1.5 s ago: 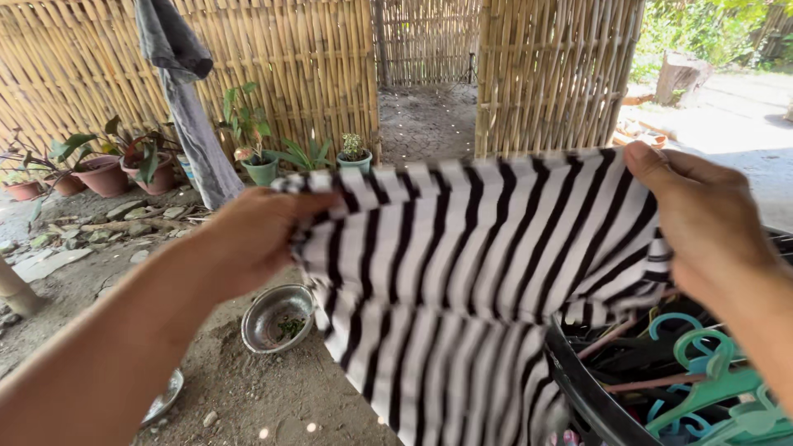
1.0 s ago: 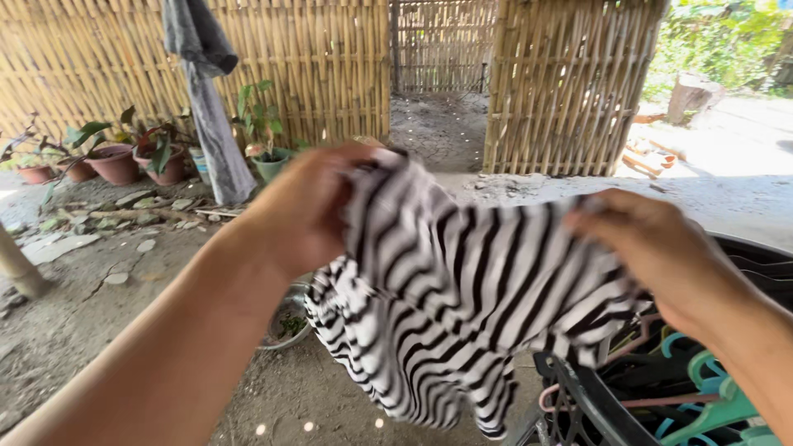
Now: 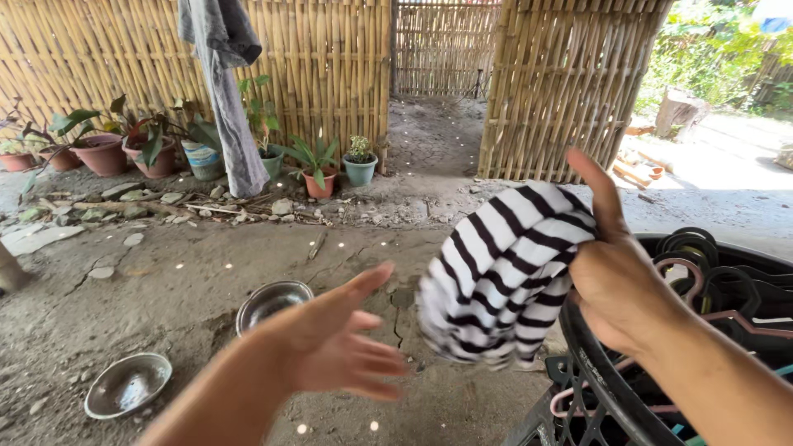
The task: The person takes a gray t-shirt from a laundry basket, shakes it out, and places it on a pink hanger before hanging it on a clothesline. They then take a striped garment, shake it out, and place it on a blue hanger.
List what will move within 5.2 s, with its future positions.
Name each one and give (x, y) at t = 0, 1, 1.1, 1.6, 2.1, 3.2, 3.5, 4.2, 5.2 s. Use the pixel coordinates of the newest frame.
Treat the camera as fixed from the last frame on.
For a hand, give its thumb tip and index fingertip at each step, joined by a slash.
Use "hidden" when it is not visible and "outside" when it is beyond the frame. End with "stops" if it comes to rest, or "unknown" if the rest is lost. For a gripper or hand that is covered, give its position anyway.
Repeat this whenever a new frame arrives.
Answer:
black and white striped shorts: (508, 273) (486, 228) (470, 222) (523, 268) (645, 180) (458, 344) (462, 361) (492, 239) (451, 251)
left hand: (381, 265)/(380, 328) (468, 136)/(483, 129) (433, 134)/(454, 138) (468, 201)/(510, 195) (677, 192)/(672, 150) (507, 387)/(515, 381) (491, 387)/(504, 389) (434, 182)/(434, 160) (438, 146)/(424, 152)
right hand: (538, 234)/(536, 197) (540, 289)/(486, 285) (536, 314)/(491, 270) (489, 269)/(508, 266) (545, 188)/(533, 192) (413, 298)/(407, 294) (415, 304)/(409, 285) (538, 212)/(483, 210) (541, 188)/(541, 199)

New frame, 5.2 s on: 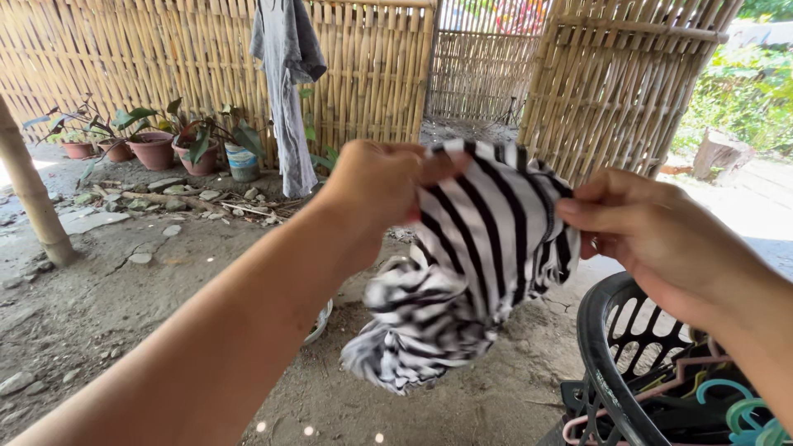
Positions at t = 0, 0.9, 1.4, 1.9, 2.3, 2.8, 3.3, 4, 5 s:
black and white striped shorts: (465, 266) (611, 272) (525, 267) (450, 266) (448, 301) (492, 251) (459, 306) (518, 378) (488, 352)
blue plastic hanger: (747, 435) (747, 435) (747, 435) (747, 435) (747, 435) (747, 435) (747, 435) (747, 435) (713, 238)
left hand: (460, 167)/(446, 172) (572, 336)/(541, 347) (448, 244)/(427, 238) (374, 162)/(385, 198) (447, 159)/(442, 161) (441, 198)/(430, 150) (352, 186)/(373, 180) (529, 261)/(532, 270) (487, 249)/(483, 244)
right hand: (555, 213)/(554, 223) (635, 102)/(593, 115) (773, 153)/(767, 146) (608, 235)/(612, 222) (474, 225)/(482, 193) (550, 216)/(522, 169) (610, 248)/(583, 230) (769, 396)/(745, 390) (736, 239)/(760, 222)

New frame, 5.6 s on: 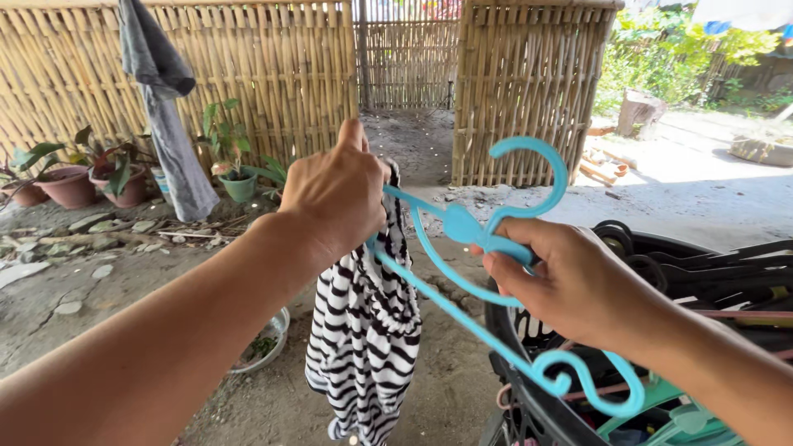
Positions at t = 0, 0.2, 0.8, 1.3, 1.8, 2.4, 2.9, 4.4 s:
black and white striped shorts: (365, 328) (367, 332) (366, 219) (359, 264) (423, 337) (361, 336) (387, 320) (411, 309)
blue plastic hanger: (468, 248) (449, 255) (409, 189) (378, 201) (354, 228) (344, 214) (377, 217) (388, 170)
left hand: (356, 197)/(356, 192) (363, 190)/(372, 169) (374, 327)/(377, 310) (475, 407)/(444, 415) (458, 345)/(445, 334) (327, 281)/(320, 223) (213, 221)/(225, 220) (277, 189)/(276, 174)
right hand: (488, 266)/(488, 264) (463, 259)/(459, 258) (451, 192)/(447, 210) (407, 199)/(399, 204) (389, 241)/(387, 250) (411, 213)/(404, 218) (429, 220)/(422, 214) (452, 176)/(445, 167)

